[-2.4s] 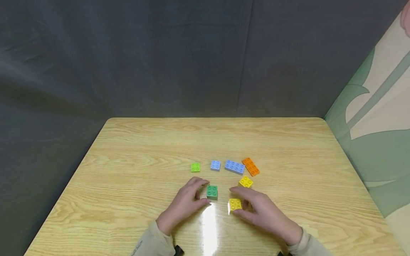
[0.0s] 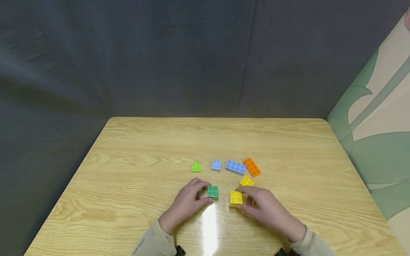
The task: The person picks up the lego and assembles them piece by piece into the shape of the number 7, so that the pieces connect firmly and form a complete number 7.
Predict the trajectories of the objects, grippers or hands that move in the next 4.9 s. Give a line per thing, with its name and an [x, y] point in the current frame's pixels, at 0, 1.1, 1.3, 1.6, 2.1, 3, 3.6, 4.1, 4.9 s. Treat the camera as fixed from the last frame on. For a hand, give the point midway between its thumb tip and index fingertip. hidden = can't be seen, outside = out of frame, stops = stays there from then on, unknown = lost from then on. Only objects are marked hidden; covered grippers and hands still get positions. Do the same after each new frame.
yellow 2x2 lego brick: [236, 198] [229, 190] [228, 189] [226, 187] [222, 186] [216, 187] stops
right hand: [240, 199] [233, 191] [232, 190] [230, 188] [227, 186] [220, 188] [218, 188] unknown

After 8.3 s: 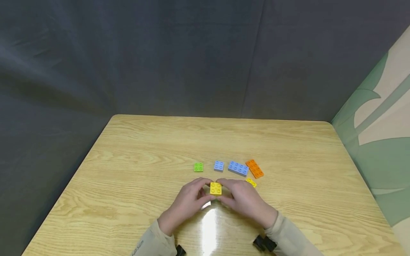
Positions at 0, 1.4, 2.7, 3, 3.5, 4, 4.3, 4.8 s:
right hand: [219, 191] [237, 185] [251, 184] [252, 185] stops

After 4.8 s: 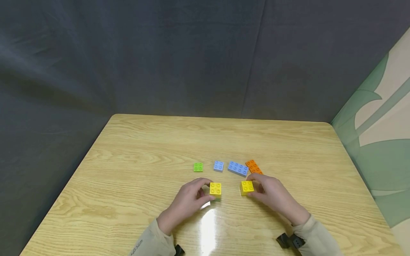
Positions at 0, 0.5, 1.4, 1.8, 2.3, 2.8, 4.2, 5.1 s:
yellow 2x2 lego brick: [247, 188] [247, 187] [245, 185] [243, 183] [240, 182] [237, 182] [225, 179] [218, 183]
right hand: [252, 189] [251, 188] [250, 185] [249, 184] [246, 182] [241, 182] [230, 181] [222, 184]

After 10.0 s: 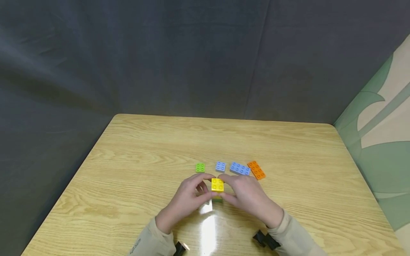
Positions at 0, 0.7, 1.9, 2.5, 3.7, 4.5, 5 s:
right hand: [222, 187] [222, 187] [246, 177] [254, 172] [265, 171] [264, 172] [263, 174]

